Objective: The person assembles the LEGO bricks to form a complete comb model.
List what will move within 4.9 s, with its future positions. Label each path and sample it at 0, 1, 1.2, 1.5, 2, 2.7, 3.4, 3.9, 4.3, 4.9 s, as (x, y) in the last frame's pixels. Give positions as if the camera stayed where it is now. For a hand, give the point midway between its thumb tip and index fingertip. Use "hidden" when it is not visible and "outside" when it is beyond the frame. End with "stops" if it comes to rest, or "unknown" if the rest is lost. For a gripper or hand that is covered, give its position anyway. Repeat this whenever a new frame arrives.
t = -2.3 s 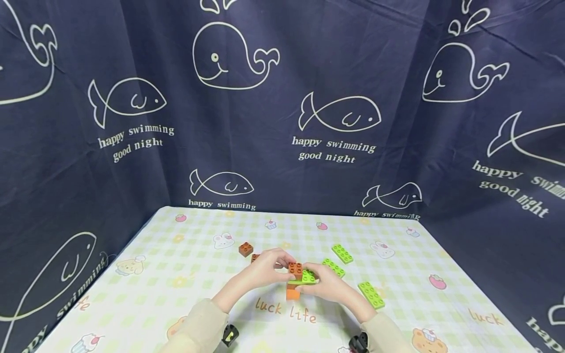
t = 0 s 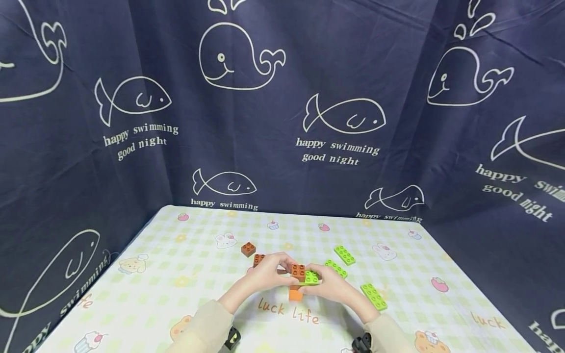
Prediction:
right hand: (303, 281) (322, 283) (329, 281) (337, 278) (350, 277) (368, 280) (375, 287) (376, 290) stops

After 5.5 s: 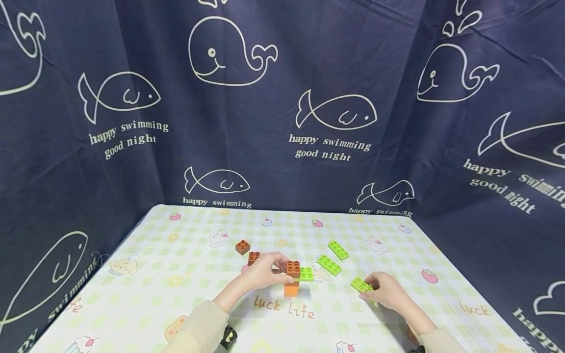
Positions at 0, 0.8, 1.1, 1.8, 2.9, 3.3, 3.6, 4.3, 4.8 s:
lime green 2x4 LEGO plate: (364, 287) (357, 276) (356, 273) (347, 265) (326, 257) (320, 256) (316, 256) (306, 259) (302, 262)
right hand: (369, 291) (362, 279) (359, 275) (351, 267) (330, 257) (323, 258) (319, 258) (310, 261) (305, 265)

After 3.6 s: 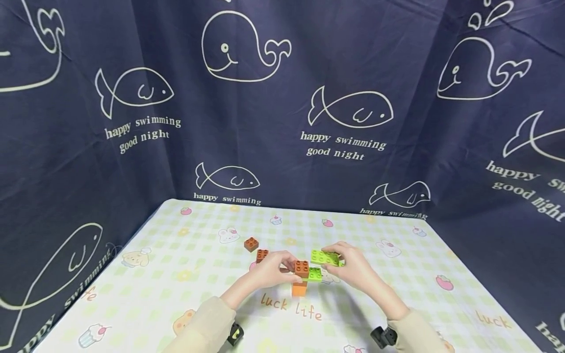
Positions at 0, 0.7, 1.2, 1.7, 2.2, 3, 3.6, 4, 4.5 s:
lime green 2x4 LEGO plate: (325, 258) (315, 260) (310, 263) stops
right hand: (328, 259) (319, 262) (314, 266) (312, 266) stops

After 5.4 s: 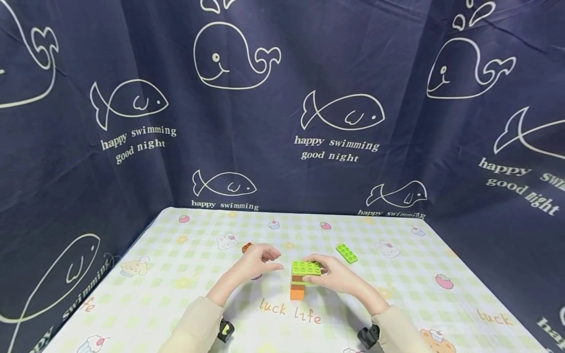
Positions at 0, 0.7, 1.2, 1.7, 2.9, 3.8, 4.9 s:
brown 2x2 LEGO brick: (259, 261) (259, 261) (259, 261) (261, 263) (260, 260) (264, 261) (274, 255)
left hand: (286, 262) (275, 255) (272, 253) (271, 255) (266, 264) (271, 264) (281, 258)

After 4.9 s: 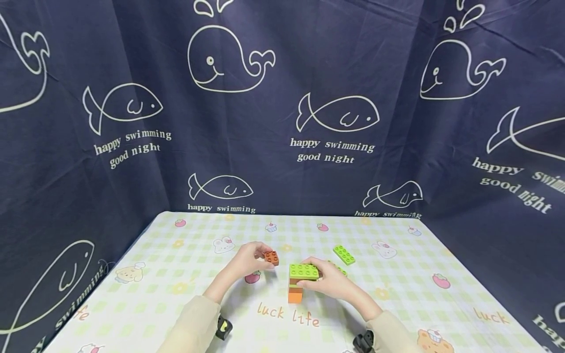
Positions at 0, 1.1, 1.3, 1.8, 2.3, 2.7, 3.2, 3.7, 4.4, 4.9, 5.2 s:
brown 2x2 LEGO brick: (271, 258) (284, 255) (287, 256) (291, 257) (295, 261) stops
left hand: (278, 260) (291, 256) (293, 257) (298, 258) (302, 262) (303, 265) stops

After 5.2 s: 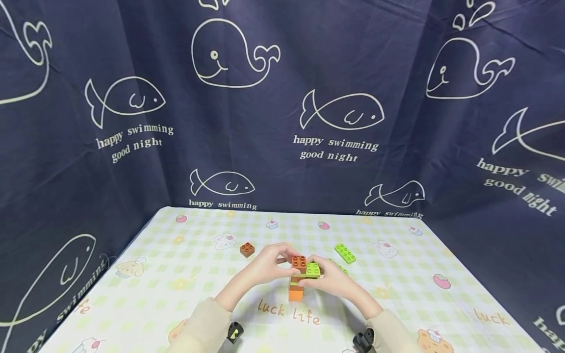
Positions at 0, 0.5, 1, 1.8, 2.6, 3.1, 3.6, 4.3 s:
right hand: (305, 277) (305, 276) (308, 275) (318, 275) (328, 264) (333, 260) (339, 259) (343, 266)

